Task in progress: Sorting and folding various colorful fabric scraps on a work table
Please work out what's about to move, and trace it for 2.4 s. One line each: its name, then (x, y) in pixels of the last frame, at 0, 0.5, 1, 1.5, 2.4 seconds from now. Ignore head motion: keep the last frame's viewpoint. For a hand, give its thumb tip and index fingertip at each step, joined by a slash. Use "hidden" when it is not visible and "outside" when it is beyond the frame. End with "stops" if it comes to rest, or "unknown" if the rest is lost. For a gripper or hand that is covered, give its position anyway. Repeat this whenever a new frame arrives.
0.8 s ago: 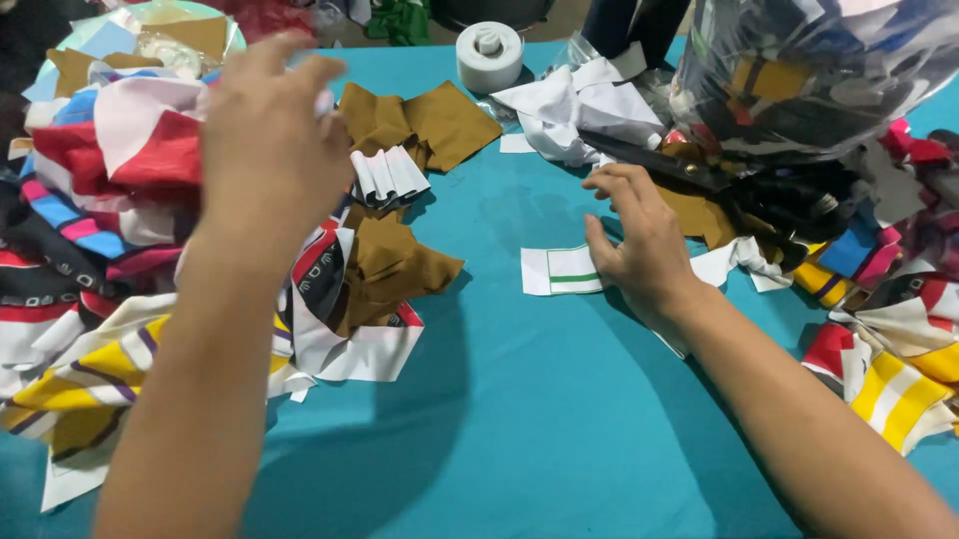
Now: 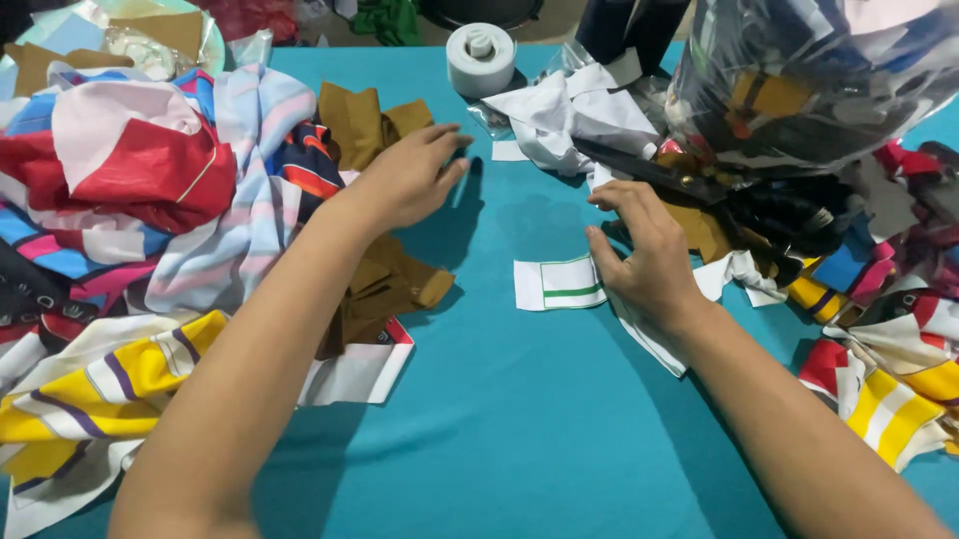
brown fabric scrap: (367, 123) (334, 109) (349, 110) (325, 106) (325, 106)
left hand: (450, 156)/(456, 139) (366, 155)/(366, 120) (425, 162)/(427, 144) (434, 73)/(422, 39) (422, 76)/(413, 45)
right hand: (590, 225)/(587, 199) (584, 231)/(581, 208) (584, 229)/(581, 206) (540, 111)/(543, 75) (515, 84)/(522, 54)

